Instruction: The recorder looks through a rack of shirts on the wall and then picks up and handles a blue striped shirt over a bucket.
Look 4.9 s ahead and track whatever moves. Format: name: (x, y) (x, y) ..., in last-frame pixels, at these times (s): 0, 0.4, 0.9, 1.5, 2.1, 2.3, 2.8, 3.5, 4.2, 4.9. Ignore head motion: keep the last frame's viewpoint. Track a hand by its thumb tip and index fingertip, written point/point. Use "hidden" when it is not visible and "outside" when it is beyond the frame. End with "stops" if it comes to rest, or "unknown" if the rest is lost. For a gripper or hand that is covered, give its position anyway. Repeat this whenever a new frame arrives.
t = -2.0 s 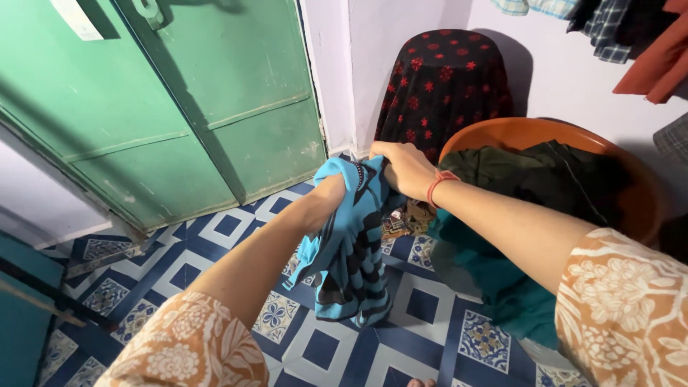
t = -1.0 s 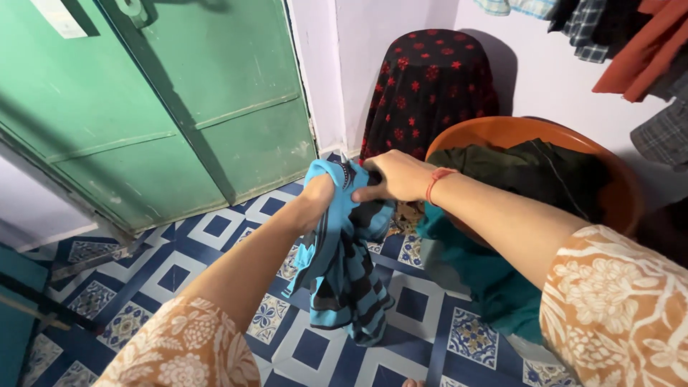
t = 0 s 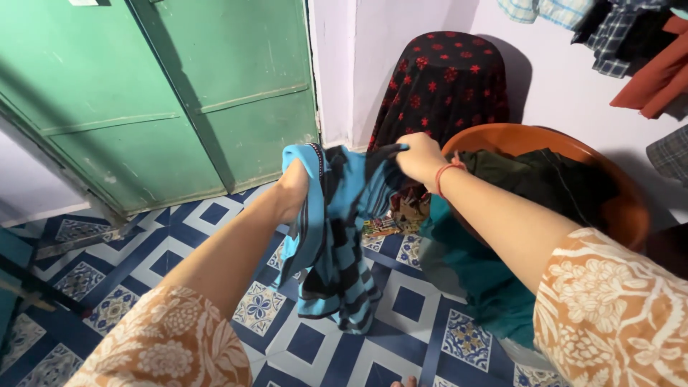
blue and black striped shirt: (335, 231) (338, 226) (325, 222) (349, 235) (345, 239) (343, 239) (337, 230) (340, 241) (344, 235) (341, 235)
left hand: (325, 157)/(340, 172) (317, 149)/(347, 162) (317, 150)/(345, 159) (341, 150)/(364, 169) (329, 169)/(333, 165) (326, 190)/(322, 182) (325, 172)/(324, 172) (320, 168)/(325, 183) (327, 149)/(351, 159) (339, 165)/(346, 172)
right hand: (400, 156)/(390, 154) (402, 152)/(392, 154) (396, 159)/(389, 152) (348, 137)/(338, 164) (328, 147)/(323, 169) (335, 199)/(333, 175) (332, 177)/(318, 162) (349, 172)/(325, 161) (341, 172)/(336, 181) (350, 175)/(335, 171)

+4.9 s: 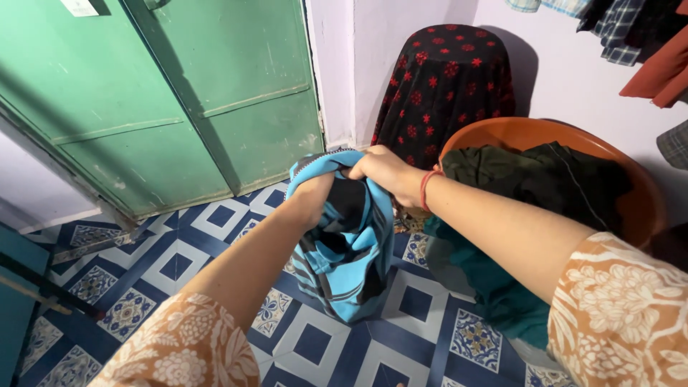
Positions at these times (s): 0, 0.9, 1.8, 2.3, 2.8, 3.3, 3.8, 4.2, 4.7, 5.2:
blue and black striped shirt: (344, 234) (375, 226) (374, 239) (352, 242) (361, 244) (363, 256) (377, 259) (369, 265) (371, 260) (367, 258)
left hand: (341, 163)/(348, 171) (355, 180)/(342, 192) (360, 196)/(346, 161) (356, 183)/(346, 196) (356, 173)/(350, 188) (363, 214)/(351, 203) (354, 204)/(354, 200) (350, 201)/(347, 204) (354, 208)/(350, 210) (372, 201)/(358, 206)
right hand: (351, 173)/(335, 170) (390, 158)/(390, 160) (358, 171)/(354, 180) (364, 168)/(361, 174) (363, 155)/(361, 170) (388, 190)/(373, 191) (392, 191)/(383, 197) (381, 194)/(372, 203) (390, 199)/(388, 206) (388, 181)/(382, 190)

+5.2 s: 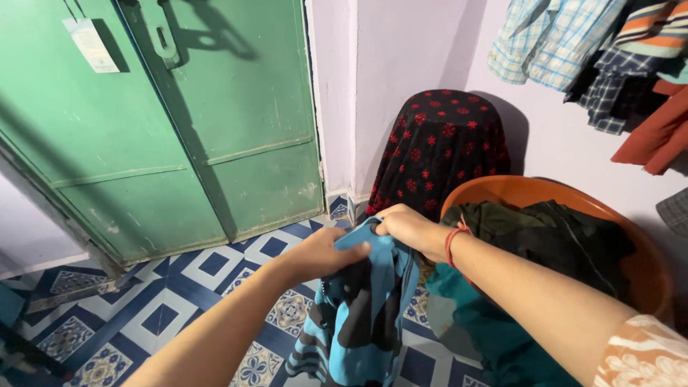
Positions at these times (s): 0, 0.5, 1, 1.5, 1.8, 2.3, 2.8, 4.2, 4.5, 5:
blue and black striped shirt: (360, 306) (374, 301) (351, 303) (361, 291) (358, 287) (368, 275) (360, 279) (385, 288) (394, 286) (376, 300)
left hand: (365, 252)/(353, 255) (364, 242)/(366, 249) (369, 244)/(359, 262) (338, 202)/(349, 219) (358, 205)/(361, 215) (315, 234)/(313, 224) (352, 254)/(336, 231) (372, 265)/(373, 253) (383, 265)/(380, 238) (364, 258)/(360, 246)
right hand: (381, 233)/(375, 240) (377, 234)/(363, 231) (382, 226)/(378, 229) (358, 210)/(370, 216) (372, 232)/(369, 228) (359, 210)/(358, 213) (370, 200)/(376, 210) (384, 215)/(379, 220) (395, 207)/(388, 213) (395, 218)/(391, 220)

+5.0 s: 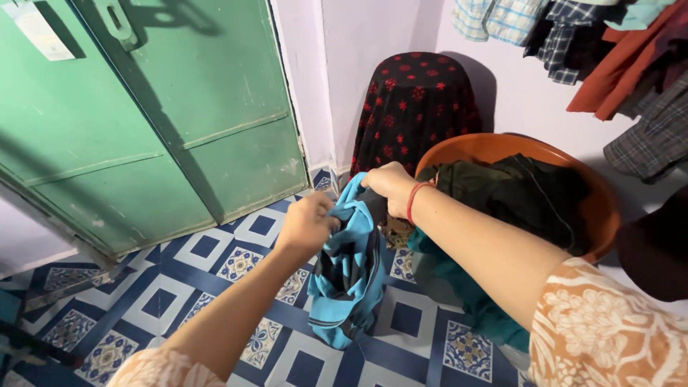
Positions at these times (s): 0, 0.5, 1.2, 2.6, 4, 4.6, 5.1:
blue and black striped shirt: (349, 261) (346, 273) (335, 283) (352, 278) (347, 245) (348, 227) (349, 213)
left hand: (334, 223)/(329, 211) (320, 218)/(331, 210) (336, 211)/(330, 194) (303, 188)/(312, 187) (334, 217)/(322, 202) (338, 223)/(309, 207) (316, 232)/(289, 225)
right hand: (363, 181)/(360, 184) (346, 188)/(350, 186) (347, 230)/(340, 212) (343, 223)/(340, 201) (347, 190)/(337, 182) (353, 153)/(345, 153) (355, 116)/(352, 128)

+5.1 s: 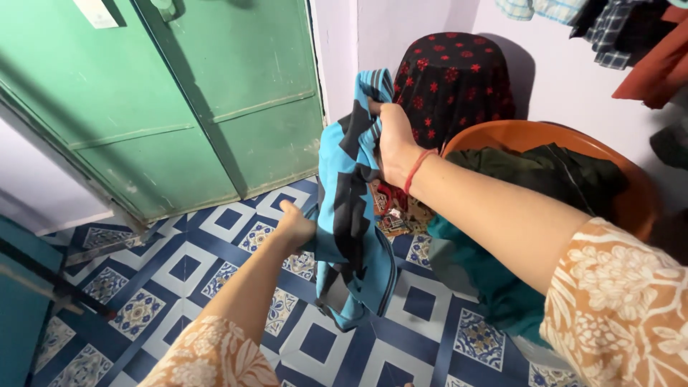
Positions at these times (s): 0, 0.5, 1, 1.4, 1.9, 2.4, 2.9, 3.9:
blue and black striped shirt: (353, 204) (351, 209) (337, 237) (349, 214) (374, 231) (371, 230) (381, 230) (370, 241)
left hand: (319, 221)/(292, 211) (332, 210)/(328, 224) (310, 175)/(308, 188) (340, 170)/(326, 156) (357, 197)/(347, 191) (363, 192)/(365, 181) (352, 193)/(351, 192) (339, 183)/(349, 188)
right hand: (363, 100)/(358, 113) (364, 99)/(371, 112) (362, 159)/(359, 155) (345, 204)/(344, 185) (373, 148)/(360, 152) (371, 143)/(364, 147) (381, 149)/(373, 149) (376, 140)/(369, 142)

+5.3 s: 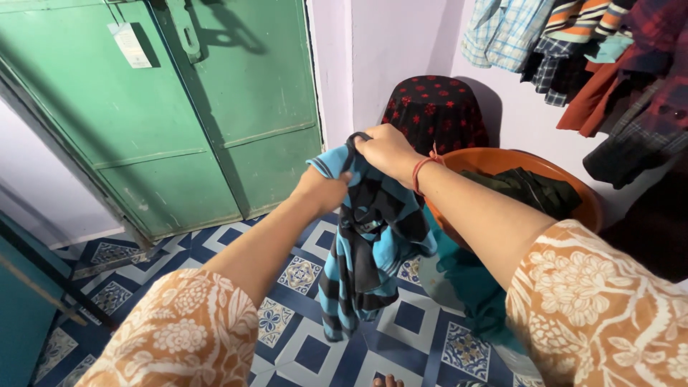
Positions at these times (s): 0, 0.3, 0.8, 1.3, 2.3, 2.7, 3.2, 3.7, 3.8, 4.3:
blue and black striped shirt: (371, 231) (364, 228) (347, 246) (375, 222) (369, 248) (362, 250) (377, 242) (360, 241) (353, 241) (350, 246)
left hand: (352, 172)/(350, 155) (336, 162)/(327, 178) (348, 155)/(344, 172) (341, 156)/(334, 174) (354, 211)/(343, 204) (354, 215)/(338, 198) (369, 209)/(353, 196) (333, 194)/(334, 182) (323, 194)/(318, 187) (352, 168)/(344, 174)
right hand: (355, 139)/(358, 151) (359, 140)/(365, 152) (347, 194)/(359, 180) (359, 145)/(361, 155) (347, 196)/(372, 183) (383, 180)/(379, 175) (388, 162)/(384, 160) (388, 153)/(387, 153) (389, 155)/(388, 155) (351, 216)/(344, 180)

